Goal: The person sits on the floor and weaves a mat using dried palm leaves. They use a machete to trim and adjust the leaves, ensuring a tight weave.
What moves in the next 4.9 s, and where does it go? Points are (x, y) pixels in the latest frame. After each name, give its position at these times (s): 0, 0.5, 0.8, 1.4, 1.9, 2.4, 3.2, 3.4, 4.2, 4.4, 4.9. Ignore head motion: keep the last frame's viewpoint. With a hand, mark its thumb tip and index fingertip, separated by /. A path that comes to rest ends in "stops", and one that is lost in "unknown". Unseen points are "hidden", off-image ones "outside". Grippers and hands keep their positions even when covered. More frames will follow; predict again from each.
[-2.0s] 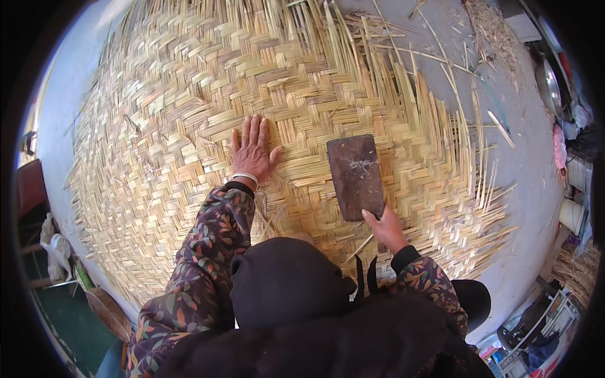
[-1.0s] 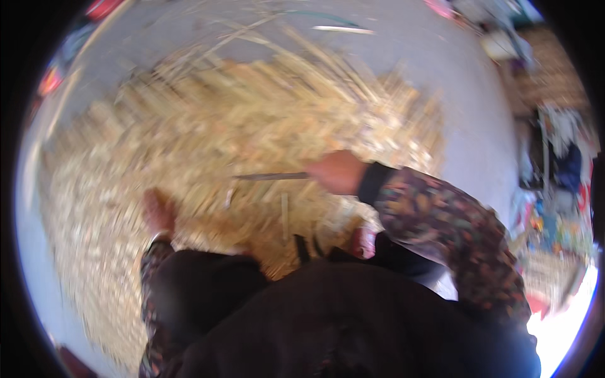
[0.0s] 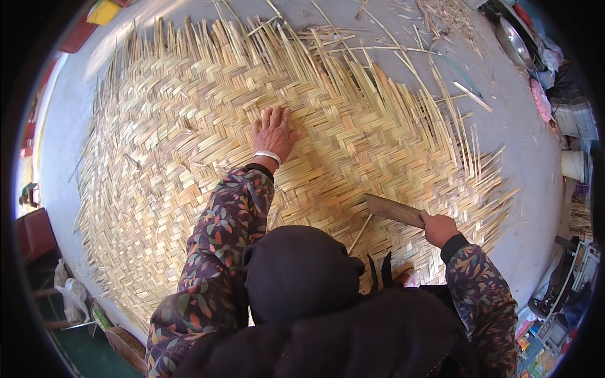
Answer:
broad rusty cleaver: (394, 211) (398, 203) (453, 223) (446, 257) (454, 227) (459, 200) (467, 184) (465, 179) (453, 186) (462, 195) (465, 197)
left hand: (297, 133)/(285, 109) (292, 130)/(282, 110) (283, 137)/(274, 112) (278, 155)/(272, 129) (275, 163)/(274, 136) (273, 169)/(272, 141) (252, 133)/(256, 146) (285, 134)/(291, 168) (480, 136)/(467, 124) (452, 121)/(447, 114) (435, 125)/(435, 118)
right hand: (428, 227)/(427, 219) (438, 219)/(433, 216) (478, 247)/(473, 242) (448, 296)/(447, 298) (460, 260)/(462, 248) (473, 228)/(473, 213) (481, 208)/(479, 208) (478, 200)/(477, 201) (462, 210)/(462, 209) (472, 227)/(470, 217) (480, 233)/(477, 214)

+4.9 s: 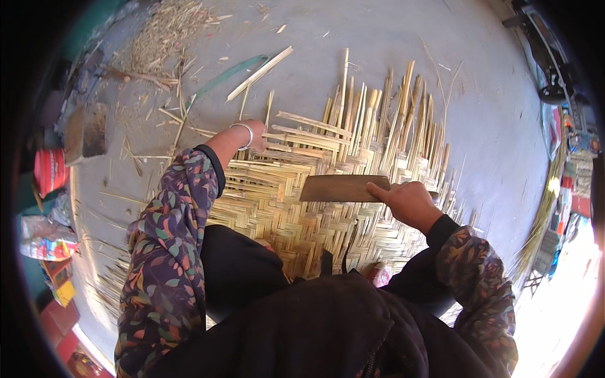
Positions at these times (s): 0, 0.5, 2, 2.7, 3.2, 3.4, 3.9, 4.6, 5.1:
broad rusty cleaver: (342, 188) (283, 155) (306, 143) (306, 146) (292, 185) (267, 185) (254, 176) (256, 194) (223, 216)
bunch of long tan reed strips: (210, 133) (184, 130) (217, 61) stops
thin yellow reed strip: hidden hidden hidden hidden (164, 164) (156, 162) (165, 183) hidden hidden
left hand: (262, 152)/(260, 137) (268, 141)/(257, 146) (290, 127)/(282, 130) (366, 87)/(356, 98) (238, 157)/(230, 163) (237, 159)/(227, 167) (234, 169)/(228, 172) (204, 149)/(202, 138) (201, 192)/(193, 196)
right hand: (393, 198)/(372, 184) (325, 147)/(308, 140) (349, 132)/(335, 123) (344, 136)/(332, 126) (338, 173)/(320, 164) (309, 172)/(293, 163) (289, 162)/(274, 152) (298, 183)/(284, 175) (257, 200)/(244, 194)

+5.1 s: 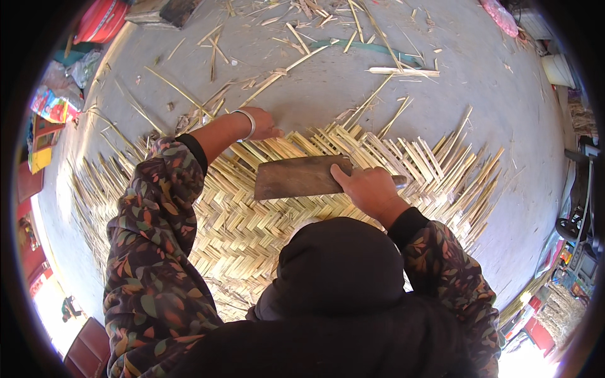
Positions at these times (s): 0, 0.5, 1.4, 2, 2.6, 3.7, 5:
broad rusty cleaver: (302, 178) (293, 158) (282, 189) (257, 161) (256, 160) (218, 165) (194, 165)
long yellow reed strip: hidden hidden hidden (142, 119) (237, 69) (197, 10) (197, 10)
bunch of slender yellow reed strips: hidden hidden (146, 119) (146, 119) hidden (141, 114) (128, 124)
left hand: (280, 137)/(263, 134) (265, 140)/(260, 136) (256, 138)/(245, 132) (238, 146)/(222, 146) (248, 75)/(258, 52) (202, 150)/(201, 147) (184, 149)/(179, 150)
right hand: (351, 184)/(341, 170) (339, 164)/(329, 146) (332, 192)/(319, 177) (303, 166)/(295, 149) (303, 173)/(293, 152) (246, 181)/(250, 163) (219, 177)/(225, 162)

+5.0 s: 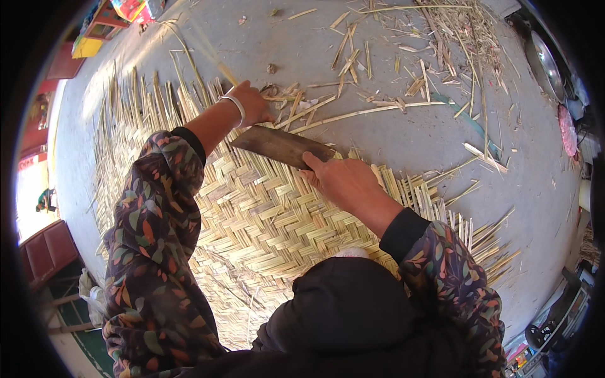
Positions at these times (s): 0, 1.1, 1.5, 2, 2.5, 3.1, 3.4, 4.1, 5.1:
broad rusty cleaver: (283, 147) (335, 231) (333, 233) (334, 235) (371, 243) (459, 245) (498, 252) (510, 290) (488, 257)
bunch of slender yellow reed strips: (214, 59) (289, 27) (289, 27) (289, 27) (289, 27) hidden hidden hidden hidden
left hand: (264, 119)/(256, 116) (254, 65)/(252, 58) (310, 107)/(307, 72) (321, 69)/(317, 64) (419, 103)/(417, 88) (465, 84)/(456, 75) (466, 86)/(455, 76) (496, 279)/(494, 262) (431, 290)/(443, 278)
right hand: (307, 175)/(316, 162) (367, 264)/(368, 249) (361, 269)/(364, 252) (356, 266)/(361, 260) (395, 276)/(394, 273) (469, 277)/(467, 270) (498, 288)/(498, 280) (478, 291)/(476, 286) (460, 262)/(457, 259)

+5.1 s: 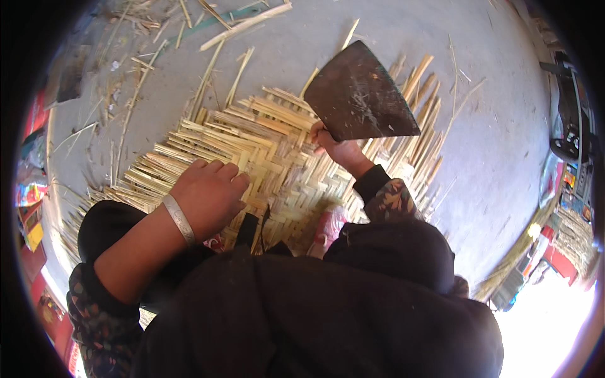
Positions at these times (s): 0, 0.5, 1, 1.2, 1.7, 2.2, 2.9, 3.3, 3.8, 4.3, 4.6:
broad rusty cleaver: (359, 96) (313, 144) (308, 152) (281, 174) (286, 193) (311, 179) (321, 148) (319, 139) stops
bunch of flat pale reed ends: (348, 38) (348, 38) (348, 38) (348, 38) (348, 38) (348, 38) (348, 38) (348, 38) (342, 54) stops
left hand: (234, 209)/(240, 186) (233, 218)/(235, 202) (234, 219)/(234, 202) (231, 213)/(232, 194) (235, 182)/(231, 168) (271, 112)/(267, 106) (319, 89)/(316, 86) (326, 91)/(318, 94) (324, 83)/(321, 77) stops
right hand: (319, 135)/(310, 136) (296, 171)/(288, 175) (291, 183)/(286, 184) (283, 191)/(278, 183) (330, 194)/(323, 168) (355, 191)/(354, 173) (369, 175)/(363, 162) (371, 165)/(359, 147) (368, 162)/(358, 147) (371, 162)/(360, 146) (372, 162)/(365, 150)

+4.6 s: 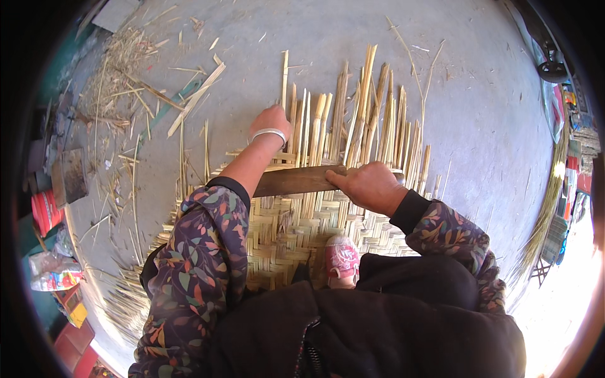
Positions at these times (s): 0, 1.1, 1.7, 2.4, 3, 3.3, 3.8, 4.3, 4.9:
broad rusty cleaver: (295, 180) (294, 183) (291, 175) (290, 159) (296, 160) (294, 160) (296, 159) (278, 135) (254, 162)
bunch of flat pale reed ends: (285, 90) (284, 83) (298, 71) (289, 78) (292, 82) (292, 82) (256, 96) (153, 75) (153, 75)
left hand: (280, 120)/(277, 118) (281, 109)/(276, 107) (297, 97)/(288, 96) (302, 108)/(296, 107) (295, 104)/(296, 111) (291, 104)/(297, 113) (271, 104)/(279, 120) (105, 98)/(135, 104) (221, 119)/(226, 126)
right hand: (349, 184)/(339, 176) (345, 185)/(335, 176) (344, 179)/(333, 170) (334, 166)/(319, 153) (327, 166)/(320, 148) (327, 168)/(318, 149) (328, 166)/(325, 154) (321, 131)/(323, 125) (292, 147)/(290, 144)

